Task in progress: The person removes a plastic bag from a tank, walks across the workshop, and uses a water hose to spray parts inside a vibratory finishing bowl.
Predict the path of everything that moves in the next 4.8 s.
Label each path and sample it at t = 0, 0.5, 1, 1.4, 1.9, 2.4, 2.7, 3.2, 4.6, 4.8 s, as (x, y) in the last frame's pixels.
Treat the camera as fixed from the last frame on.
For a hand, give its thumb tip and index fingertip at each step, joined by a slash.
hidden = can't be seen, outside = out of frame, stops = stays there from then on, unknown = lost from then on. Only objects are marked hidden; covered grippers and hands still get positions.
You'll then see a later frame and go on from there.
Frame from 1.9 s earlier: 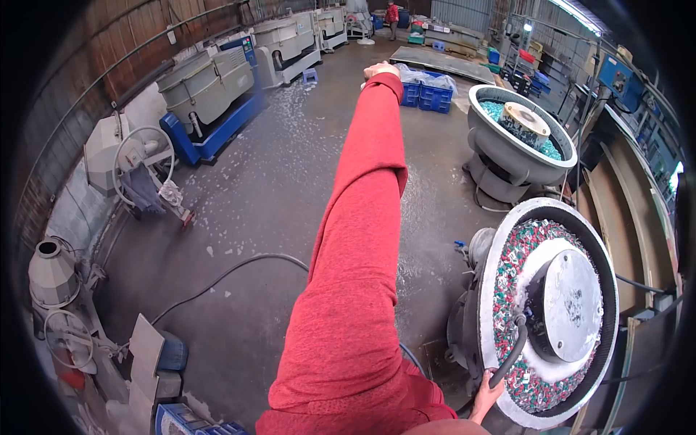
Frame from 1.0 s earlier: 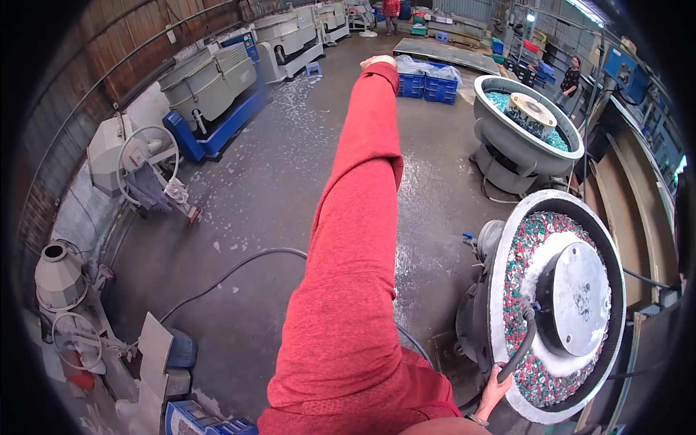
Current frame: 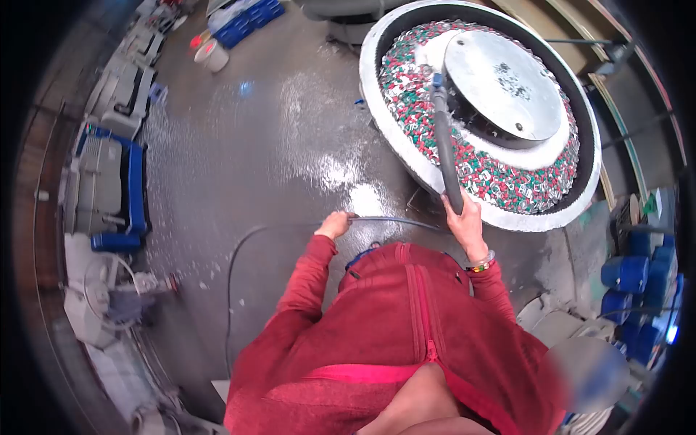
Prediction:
grey water hose with blue valve: (445, 150) (474, 184) (457, 190) (469, 227) (444, 223) (402, 195) (359, 197) (322, 192) (365, 183) (369, 186)
left hand: (352, 224)/(357, 217) (451, 187)/(462, 189) (473, 204)/(471, 195) (484, 245)/(479, 227) (462, 257)/(457, 236) (398, 230)/(393, 218) (351, 231)/(356, 211) (290, 238)/(299, 218) (347, 223)/(350, 205) (354, 226)/(356, 208)
right hand: (444, 197)/(450, 187) (467, 220)/(471, 212) (461, 263)/(464, 234) (482, 173)/(469, 147) (465, 160)/(452, 144) (423, 125)/(435, 124) (414, 137)/(424, 114) (372, 263)/(371, 248) (358, 247)/(363, 235) (369, 249)/(379, 246)

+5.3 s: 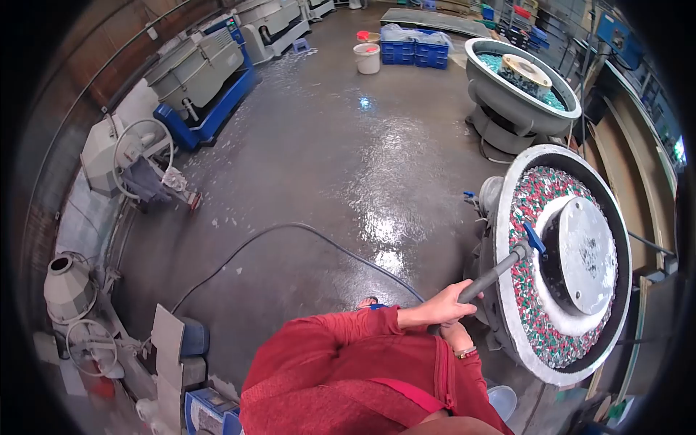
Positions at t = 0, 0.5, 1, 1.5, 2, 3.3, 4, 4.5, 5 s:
grey water hose with blue valve: (483, 282) (488, 284) (495, 282) (492, 278) (493, 278) (508, 303) (501, 313) (500, 322) (496, 311)
left hand: (473, 309)/(477, 296) (477, 310)/(483, 297) (486, 309)/(491, 297) (483, 305)/(488, 293) (480, 305)/(485, 293) (500, 332)/(503, 319) (488, 345)/(494, 329) (484, 356)/(492, 339) (483, 348)/(489, 331)
right hand: (434, 325)/(437, 324) (498, 304)/(497, 296) (554, 321)/(575, 320) (548, 312)/(571, 309) (545, 306)/(563, 299) (549, 258)/(545, 259) (555, 275)/(539, 281) (555, 278)/(540, 287) (548, 259)/(534, 270)

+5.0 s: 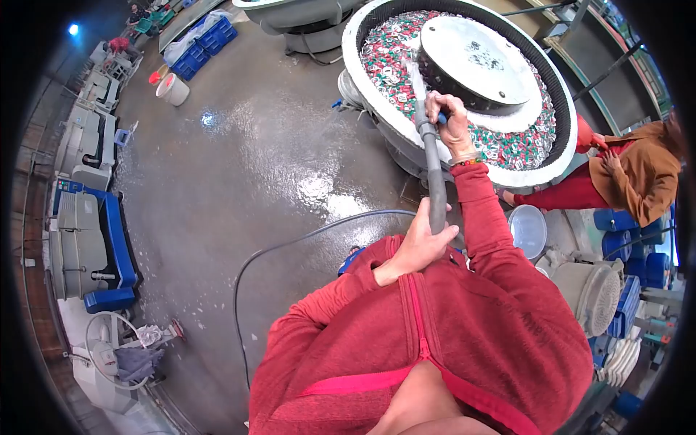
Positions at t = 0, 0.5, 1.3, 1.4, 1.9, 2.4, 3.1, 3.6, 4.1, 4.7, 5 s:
grey water hose with blue valve: (436, 185) (454, 188) (450, 187) (465, 196) (505, 214) (511, 227) (532, 205) (556, 197) (561, 193) (562, 196) (544, 196)
left hand: (457, 227)/(448, 207) (469, 228)/(462, 211) (468, 225)/(462, 210) (477, 233)/(473, 217) (506, 252)/(505, 235) (507, 264)/(507, 247) (537, 244)/(534, 226) (561, 238)/(562, 223) (572, 228)/(569, 217) (569, 230)/(566, 218) (562, 228)/(557, 217)
right hand: (440, 96)/(436, 116) (464, 118)/(459, 135) (455, 118)/(450, 135) (477, 127)/(470, 143) (525, 150)/(530, 148) (536, 173)/(528, 169) (544, 153)/(538, 154) (562, 146)/(556, 142) (561, 149)/(561, 141) (564, 165)/(559, 150) (537, 156)/(532, 143)

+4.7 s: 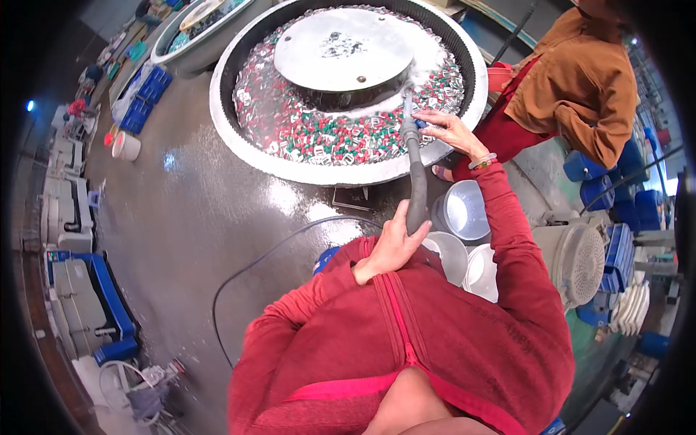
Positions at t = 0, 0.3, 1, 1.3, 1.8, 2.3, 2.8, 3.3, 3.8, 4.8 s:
grey water hose with blue valve: (418, 177) (387, 186) (363, 194) (328, 197) (295, 221) (273, 201) (293, 182) (333, 164) (350, 170) (354, 173)
left hand: (427, 222)/(420, 207) (411, 223)/(401, 211) (366, 228)/(354, 215) (331, 242)/(323, 231) (294, 266)/(293, 254) (284, 247)/(279, 236) (308, 219)/(303, 209) (331, 200)/(341, 202) (364, 207)/(362, 202) (373, 213)/(367, 204)
right hand: (423, 134)/(413, 117) (381, 138)/(372, 124) (346, 134)/(362, 132) (334, 139)/(342, 123) (329, 191)/(330, 169) (294, 179)/(291, 159) (323, 177)/(320, 153) (369, 183)/(364, 161) (382, 194)/(372, 178) (368, 218)/(364, 212)

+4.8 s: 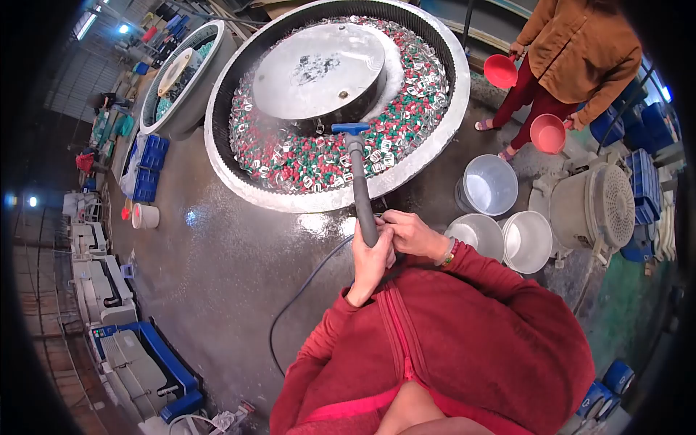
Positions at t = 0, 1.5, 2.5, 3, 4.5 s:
grey water hose with blue valve: (361, 196) (363, 198) (364, 199) (404, 182) (443, 200)
left hand: (390, 229)/(381, 222) (390, 233)/(381, 227) (394, 231)/(382, 222) (417, 234)/(408, 218) (455, 259)/(447, 241)
right hand: (387, 233)/(382, 229) (381, 244)/(374, 227) (414, 161)/(408, 155) (373, 119)/(380, 98) (444, 111)/(443, 132)

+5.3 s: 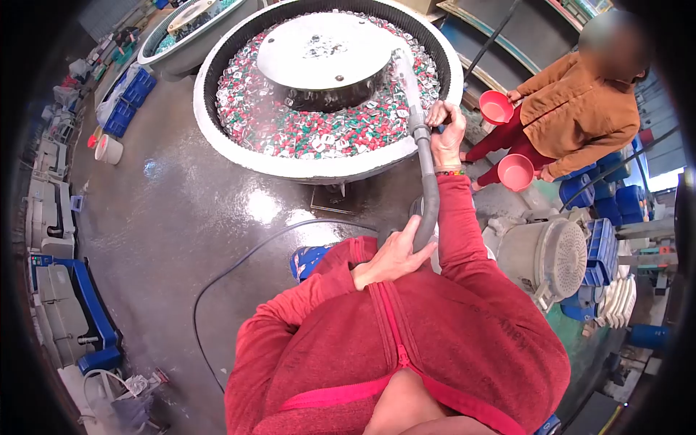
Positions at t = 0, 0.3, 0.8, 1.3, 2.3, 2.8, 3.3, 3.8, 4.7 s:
grey water hose with blue valve: (430, 187) (425, 186) (423, 181) (423, 174) (457, 51) (456, 39) (458, 37) (451, 47) (246, 162)
left hand: (431, 246)/(423, 231) (430, 241)/(420, 224) (425, 238)/(414, 220) (424, 230)/(418, 216) (475, 72)/(466, 70) (475, 57)/(467, 52) (477, 55)/(468, 49) (468, 62)/(463, 59) (264, 183)/(262, 177)
right hand: (448, 103)/(442, 123) (440, 105)/(435, 124) (438, 103)/(433, 120) (439, 95)/(434, 112) (515, 99)/(492, 86) (476, 269)/(462, 256) (496, 265)/(483, 251) (484, 270)/(471, 256) (378, 180)/(368, 177)

